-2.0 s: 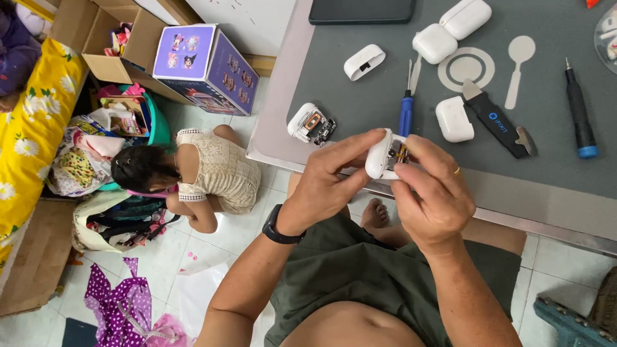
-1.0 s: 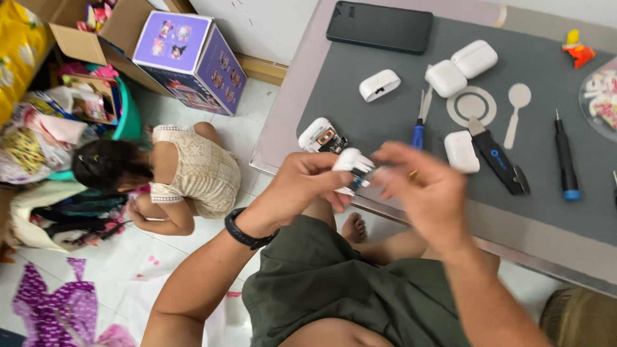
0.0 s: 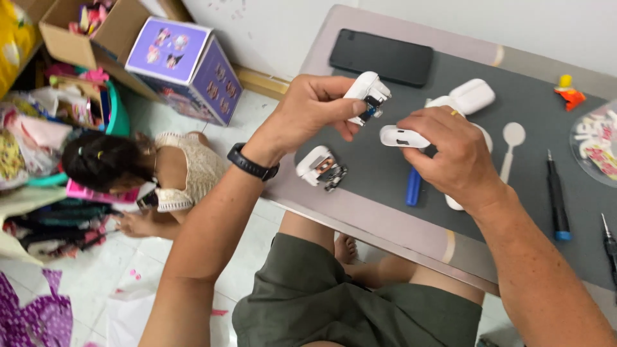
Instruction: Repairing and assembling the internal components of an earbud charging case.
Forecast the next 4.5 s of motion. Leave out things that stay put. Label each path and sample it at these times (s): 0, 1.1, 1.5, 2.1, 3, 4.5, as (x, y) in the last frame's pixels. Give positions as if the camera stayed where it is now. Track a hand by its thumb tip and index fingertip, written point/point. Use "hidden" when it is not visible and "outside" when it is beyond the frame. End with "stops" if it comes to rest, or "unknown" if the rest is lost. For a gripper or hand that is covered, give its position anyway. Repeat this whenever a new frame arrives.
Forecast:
white earbud case inner assembly with lid and battery: (367, 96) (402, 79) (397, 85) (407, 71) (421, 78) (427, 82)
white earbud case outer shell: (404, 137) (445, 109) (467, 95) (462, 80) (451, 87) (451, 90)
left hand: (359, 108)/(368, 88) (389, 82)/(401, 58) (390, 89)/(392, 57) (399, 79)/(400, 42) (417, 91)/(412, 55) (419, 93)/(420, 65)
right hand: (401, 140)/(399, 125) (431, 128)/(440, 92) (444, 115)/(460, 86) (474, 97)/(479, 66) (438, 110)/(448, 83) (436, 107)/(428, 97)

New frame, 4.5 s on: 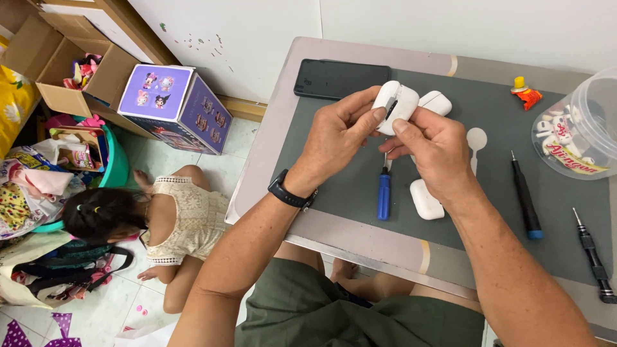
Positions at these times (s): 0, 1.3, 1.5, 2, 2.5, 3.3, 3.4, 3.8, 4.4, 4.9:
white earbud case inner assembly with lid and battery: (387, 101) (390, 114) (387, 124) (390, 121) (392, 127) (393, 127) (390, 123) (379, 110) (386, 109) (386, 111)
white earbud case outer shell: (401, 110) (398, 124) (392, 135) (388, 133) (388, 139) (391, 139) (385, 134) (379, 119) (390, 122) (391, 122)
left hand: (380, 112)/(379, 87) (401, 150)/(385, 88) (381, 154)/(386, 100) (376, 148)/(379, 101) (382, 154)/(386, 109) (383, 161)/(390, 110) (385, 161)/(393, 105) (388, 130)/(378, 85) (368, 118)/(373, 94) (374, 121)/(380, 94)
right hand: (397, 123)/(391, 114) (392, 139)/(395, 109) (399, 167)/(397, 104) (400, 139)/(403, 108) (401, 144)/(401, 111) (405, 150)/(404, 113) (384, 159)/(391, 114) (390, 132)/(381, 114) (394, 131)/(387, 118) (395, 131)/(388, 121)

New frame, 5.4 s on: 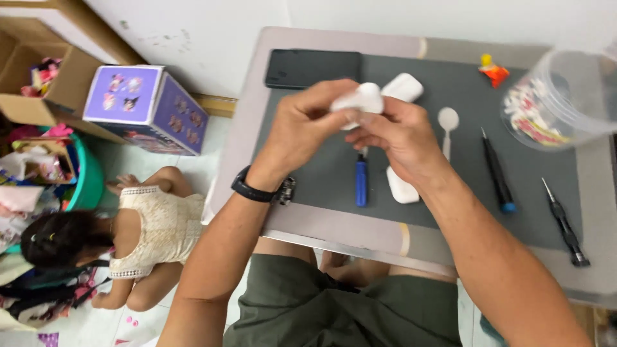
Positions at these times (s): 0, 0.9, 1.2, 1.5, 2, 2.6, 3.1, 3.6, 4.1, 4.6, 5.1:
white earbud case inner assembly with lid and battery: (357, 100) (325, 125) (343, 123) (408, 103) (516, 78) (472, 70) (328, 114) (300, 120) stops
white earbud case outer shell: (361, 107) (328, 138) (345, 132) (411, 114) (521, 90) (476, 79) (330, 119) (300, 124) stops
wide white earbud charging case: (403, 89) (403, 89) (403, 89) (403, 89) (403, 89) (396, 88) (391, 88) (406, 76) (405, 84) (396, 86) (402, 81)
left hand: (356, 119)/(354, 87) (346, 97)/(348, 107) (360, 101)/(360, 95) (371, 114)/(377, 84) (452, 47)/(436, 64) (422, 81)/(432, 47) (315, 100)/(316, 87) (398, 78)/(398, 54) (397, 87)/(397, 46) (375, 54)/(385, 41) (387, 66)/(390, 53)
right hand: (361, 117)/(359, 105) (374, 125)/(369, 104) (382, 113)/(378, 93) (386, 115)/(376, 102) (463, 82)/(460, 57) (425, 92)/(423, 69) (389, 97)/(411, 65) (405, 91)/(406, 76) (404, 101)/(420, 39) (395, 109)/(410, 50) (400, 99)/(415, 50)

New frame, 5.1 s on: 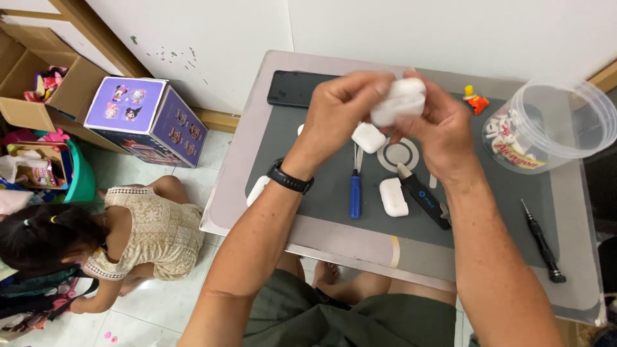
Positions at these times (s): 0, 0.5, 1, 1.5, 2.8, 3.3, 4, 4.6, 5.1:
wide white earbud charging case: (398, 102) (416, 117) hidden hidden (421, 120) stops
small white earbud charging case: (368, 137) (376, 129) (401, 101) (393, 105) (392, 136) (384, 129) stops
earbud case inner assembly with copper coil and circuit board: (287, 194) (287, 194) (287, 194) (287, 194) (287, 194) (287, 194) (288, 190) (294, 187) (312, 211)
white earbud case outer shell: (393, 197) (393, 197) (393, 197) (393, 197) (393, 197) (393, 197) (393, 197) (373, 206) (354, 217)
white earbud case lid: (257, 190) (257, 190) (257, 190) (257, 190) (257, 190) (257, 190) (275, 189) (286, 181) (315, 203)
left hand: (387, 88)/(389, 77) (356, 135)/(390, 116) (380, 98)/(387, 70) (378, 86)/(380, 62) (309, 141)/(308, 115) (275, 195)/(261, 145) (284, 209)/(290, 159) (298, 199)/(300, 157) (309, 211)/(323, 195)
right hand: (396, 118)/(410, 75) (426, 108)/(443, 95) (403, 119)/(394, 100) (392, 123)/(386, 102) (406, 131)/(416, 115) unknown

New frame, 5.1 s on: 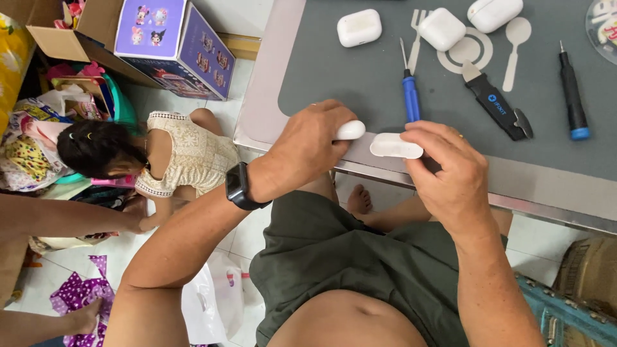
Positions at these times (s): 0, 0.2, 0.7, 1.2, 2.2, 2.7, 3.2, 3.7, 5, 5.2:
earbud case inner assembly with copper coil and circuit board: (346, 138) (353, 116) (365, 111) (376, 110) (378, 121) (380, 122) (384, 124) (382, 119) (383, 120) (394, 122)
white earbud case outer shell: (396, 147) (406, 145) (432, 152) (449, 130) (438, 134) (442, 142) (446, 142) (444, 139) (442, 134) (448, 134)
white earbud case lid: (350, 130) (342, 108) (346, 92) (355, 96) (358, 107) (358, 112) (357, 111) (353, 111) (350, 110) (362, 111)
left hand: (344, 142)/(360, 123) (347, 135)/(354, 123) (345, 113)/(365, 92) (351, 98)/(372, 84) (370, 119)/(364, 88) (365, 131)/(372, 89) (365, 119)/(376, 88) (369, 123)/(368, 82) (368, 108)/(366, 90) (374, 106)/(371, 84)
right hand: (410, 147)/(402, 135) (403, 151)/(406, 137) (423, 172)/(424, 142) (413, 151)/(408, 123) (382, 140)/(397, 124) (375, 145)/(394, 125) (372, 146)/(387, 116) (373, 140)/(391, 114) (370, 142)/(383, 121) (371, 137)/(390, 113)

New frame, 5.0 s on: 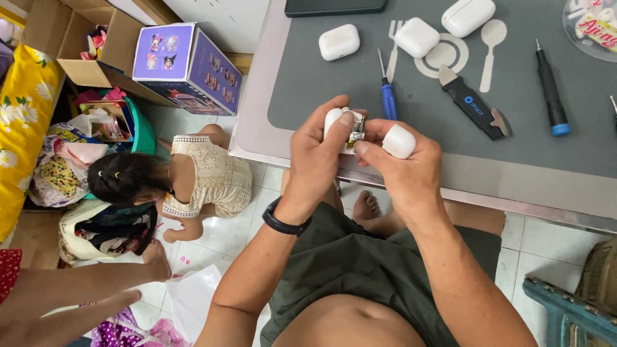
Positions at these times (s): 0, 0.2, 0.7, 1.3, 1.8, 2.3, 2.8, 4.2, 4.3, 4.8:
earbud case inner assembly with copper coil and circuit board: (353, 130) (360, 132) (377, 125) (375, 126) (369, 128) (360, 131) (361, 132) (361, 128) (365, 128) (368, 123)
white earbud case outer shell: (399, 142) (403, 142) (412, 134) (409, 138) (419, 138) (412, 140) (409, 144) (414, 146) (415, 146) (411, 140)
white earbud case lid: (333, 120) (342, 122) (341, 116) (310, 117) (310, 117) (310, 117) (310, 117) hidden hidden hidden
left hand: (350, 118)/(349, 100) (352, 117)/(352, 95) (332, 89)/(360, 88) (362, 138)/(363, 112) (363, 140)/(360, 111) (349, 128)/(357, 114) (355, 131)/(356, 116) (360, 126)/(356, 107) (365, 128)/(360, 110) (365, 128)/(368, 117)
right hand: (356, 149)/(367, 129) (356, 145)/(373, 121) (376, 130)/(394, 101) (373, 135)/(391, 107) (375, 141)/(388, 116) (369, 144)/(384, 117) (366, 143)/(384, 115) (372, 140)/(392, 111) (371, 140)/(389, 114) (365, 141)/(383, 121)

